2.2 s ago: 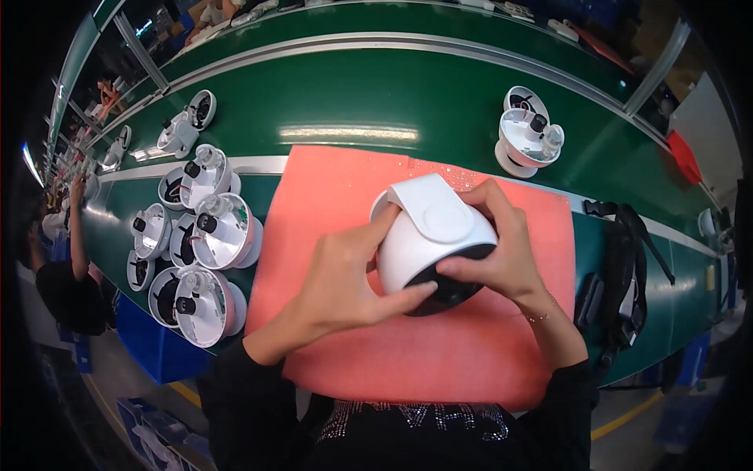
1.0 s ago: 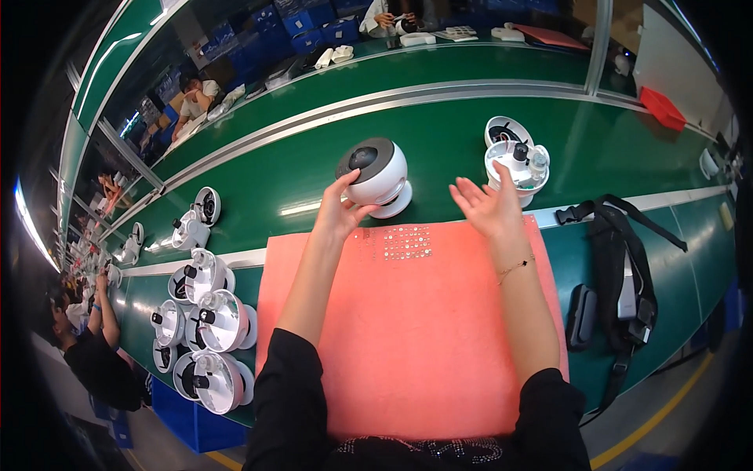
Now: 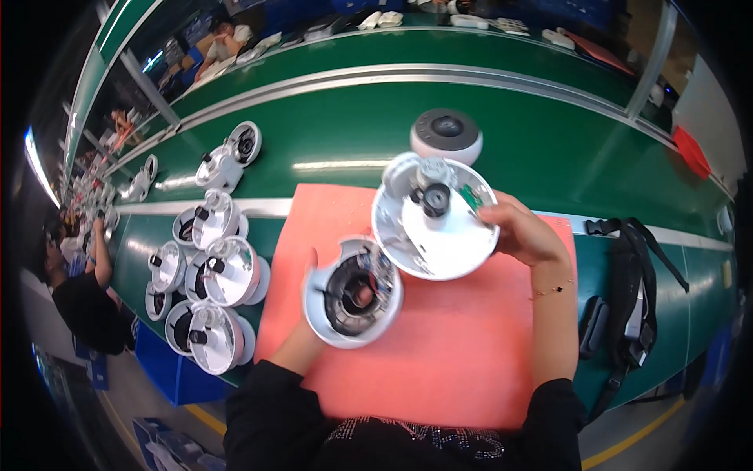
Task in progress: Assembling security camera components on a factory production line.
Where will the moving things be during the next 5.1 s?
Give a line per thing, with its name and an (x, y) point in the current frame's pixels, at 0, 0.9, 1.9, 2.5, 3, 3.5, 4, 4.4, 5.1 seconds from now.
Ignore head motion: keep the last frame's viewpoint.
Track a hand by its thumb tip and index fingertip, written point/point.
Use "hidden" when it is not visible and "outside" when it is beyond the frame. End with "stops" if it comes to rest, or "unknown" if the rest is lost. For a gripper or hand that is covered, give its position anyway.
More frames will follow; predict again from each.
white camera body: (435, 217) (441, 281) stops
black and white camera front cover: (352, 293) (379, 342) (460, 361) (453, 364) (454, 334) (456, 277) (452, 251) (439, 315) (437, 322)
left hand: (314, 243)/(367, 237) (309, 318)/(365, 319) (407, 372)/(397, 336) (415, 380)/(404, 341) (415, 363)/(403, 313) (421, 312)/(406, 281) (406, 265)/(412, 260) (408, 347)/(396, 303) (411, 352)/(395, 314)
right hand: (477, 210)/(458, 199) (351, 407)/(330, 378) (475, 387)/(507, 323) (467, 377)/(481, 337) (478, 366)/(505, 288) (467, 341)/(495, 250) (523, 240)/(484, 233) (476, 338)/(473, 291) (475, 328)/(467, 293)

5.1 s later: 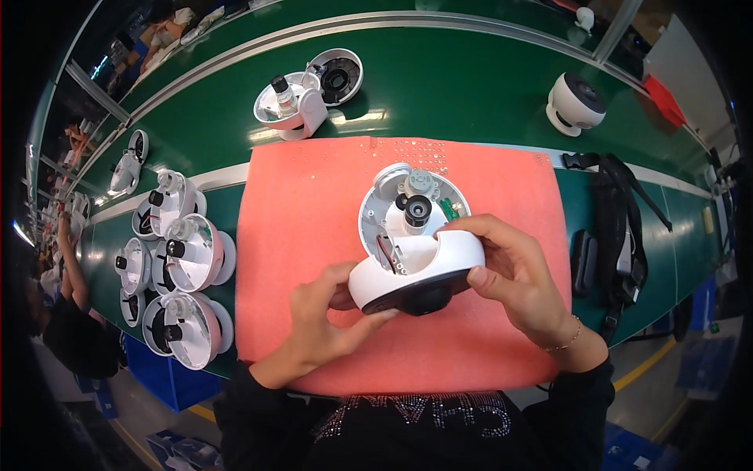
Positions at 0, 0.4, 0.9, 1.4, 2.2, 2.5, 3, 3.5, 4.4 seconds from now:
black and white camera front cover: (416, 274) (420, 286) (416, 271) (415, 250) (401, 228) (367, 194) (353, 179) (359, 192) (407, 218)
white camera body: (289, 105) (289, 105) (289, 105) (289, 105) (289, 105) (289, 105) (401, 84) (299, 144) (307, 193)
black and white camera front cover: (337, 77) (337, 77) (337, 77) (337, 77) (337, 77) (337, 77) (337, 77) (276, 105) (273, 153)
left hand: (394, 311)/(369, 270) (391, 316)/(369, 276) (388, 308)/(365, 266) (381, 290)/(357, 248) (359, 246)/(358, 222) (311, 212)/(346, 209) (307, 204)/(342, 204) (321, 223)/(351, 220) (391, 267)/(363, 232)
right hand: (463, 274)/(447, 235) (457, 293)/(450, 252) (459, 270)/(448, 219) (457, 281)/(444, 188) (449, 216)/(421, 190) (443, 96)/(448, 108) (416, 96)/(448, 86) (356, 145)/(346, 115) (445, 271)/(467, 173)

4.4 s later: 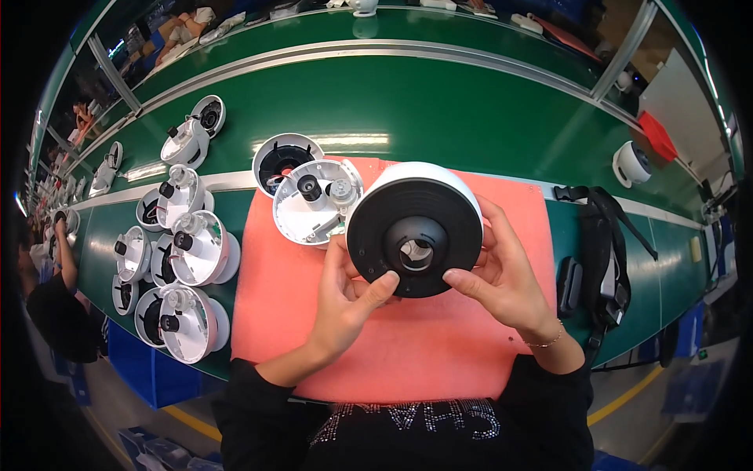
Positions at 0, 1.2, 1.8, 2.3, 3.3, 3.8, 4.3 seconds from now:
white camera body: (423, 244) (423, 244) (423, 244) (423, 244) (452, 303) (451, 309) (467, 279)
black and white camera front cover: (414, 231) (462, 367) (456, 348) (446, 337) (458, 310) (455, 314) (475, 317)
left hand: (398, 273)/(373, 242) (427, 396)/(418, 353) (411, 385)/(421, 321) (411, 361)/(401, 317) (423, 328)/(379, 317) (412, 320)/(370, 306) (448, 339)/(450, 242)
right hand: (446, 279)/(469, 195) (510, 355)/(503, 294) (488, 370)/(494, 322) (475, 362)/(484, 332) (469, 343)/(481, 290) (473, 297)/(484, 253) (459, 336)/(505, 232)

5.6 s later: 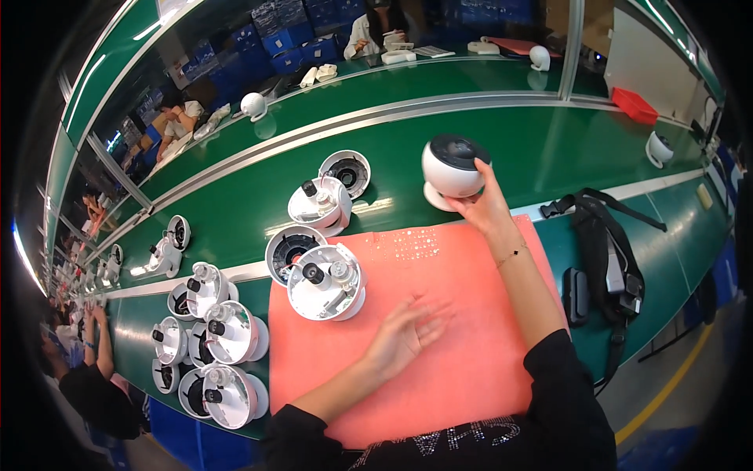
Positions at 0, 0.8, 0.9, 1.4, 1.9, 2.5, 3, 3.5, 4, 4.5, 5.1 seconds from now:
white camera body: (454, 173) (590, 158) stops
black and white camera front cover: (456, 154) (595, 147) stops
white camera body: (320, 206) (320, 206) (335, 200) (385, 182) (463, 211) (470, 363) (470, 363) (468, 357) (467, 356) (468, 357) (469, 364)
black and white camera front cover: (345, 174) (345, 174) (345, 174) (426, 160) (540, 251) (497, 414) (474, 371) (468, 356) (469, 356) (469, 356) (469, 365)
left hand: (418, 304)/(425, 289) (393, 230)/(369, 234) (357, 207)/(344, 226) (363, 193)/(357, 197) (410, 188)/(424, 191) (471, 329)/(488, 309) (427, 411)/(434, 359) (443, 388)/(407, 371) (445, 389)/(405, 377) (442, 393)/(405, 378) (448, 389)/(448, 349)
right hand: (478, 161)/(463, 166) (417, 202)/(410, 183) (435, 212)/(427, 195) (502, 238)/(494, 207) (561, 283)/(562, 287) (528, 429)/(518, 380) (500, 382)/(510, 340) (496, 337)/(505, 333) (483, 401)/(486, 343) (479, 400)/(448, 379) (490, 356)/(484, 328)

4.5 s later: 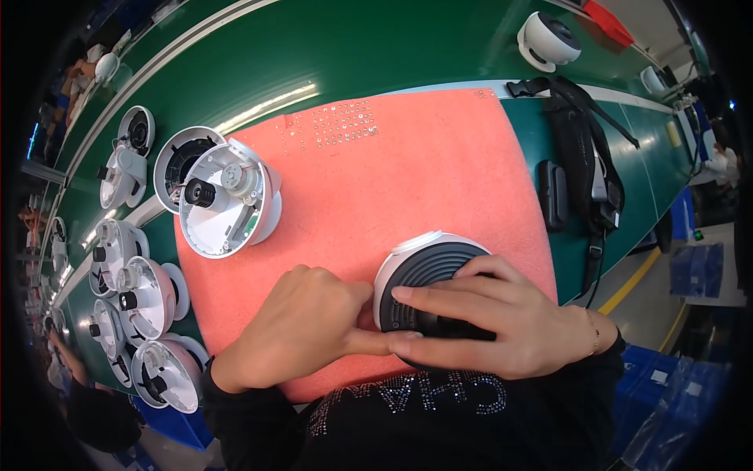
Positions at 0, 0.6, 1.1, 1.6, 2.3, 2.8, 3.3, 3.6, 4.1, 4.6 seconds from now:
white camera body: (433, 288) (435, 295) (407, 214) (165, 166) outside (360, 30) (413, 28) (423, 23) (449, 12) (449, 12)
black and white camera front cover: (440, 303) (441, 313) (430, 284) (260, 442) outside (358, 2) (416, 7) (424, 2) outside outside
white camera body: (124, 177) (124, 177) (124, 177) (124, 177) (124, 177) (124, 177) (124, 177) (124, 177) (124, 177) (224, 87)
black and white camera front cover: (136, 131) (136, 131) (136, 131) (136, 131) (136, 131) (136, 131) (136, 131) (136, 131) (136, 131) (264, 40)
left hand: (403, 341)/(350, 320) (412, 337)/(402, 270) (394, 303)/(339, 165) (230, 304)/(197, 98) (298, 33)/(301, 19) (305, 41)/(316, 47) (281, 71)/(251, 99) (289, 115)/(221, 145) (253, 138)/(194, 173) (219, 101)/(208, 116)
right hand: (457, 355)/(412, 338) (466, 290)/(451, 241) (416, 279)/(446, 145) (384, 350)/outside (394, 9)/outside (388, 23)/(369, 24) (425, 29)/(423, 28) (423, 24)/(486, 16) (300, 91)/(275, 52) (381, 94)/(361, 43)

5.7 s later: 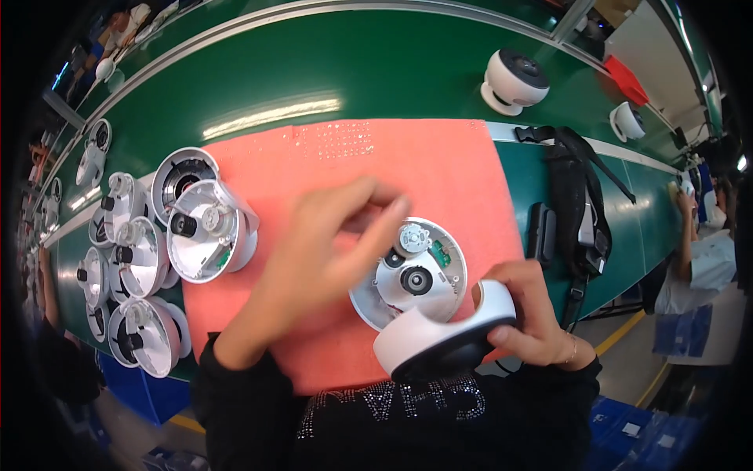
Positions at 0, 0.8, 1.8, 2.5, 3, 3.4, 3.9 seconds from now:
black and white camera front cover: (447, 333) (407, 368) (422, 373) (427, 367) (416, 342) (414, 406) (417, 401)
left hand: (405, 223)/(404, 210) (364, 378)/(379, 376) (376, 393)/(367, 342) (374, 367)/(361, 330) (387, 312)/(387, 309) (374, 371)/(367, 334) (360, 360)/(354, 348)
right hand: (482, 342)/(485, 280) (433, 399)/(430, 408) (441, 394)/(442, 349) (444, 389)/(469, 279) (469, 304)/(450, 251) (448, 379)/(445, 318) (446, 384)/(444, 333)

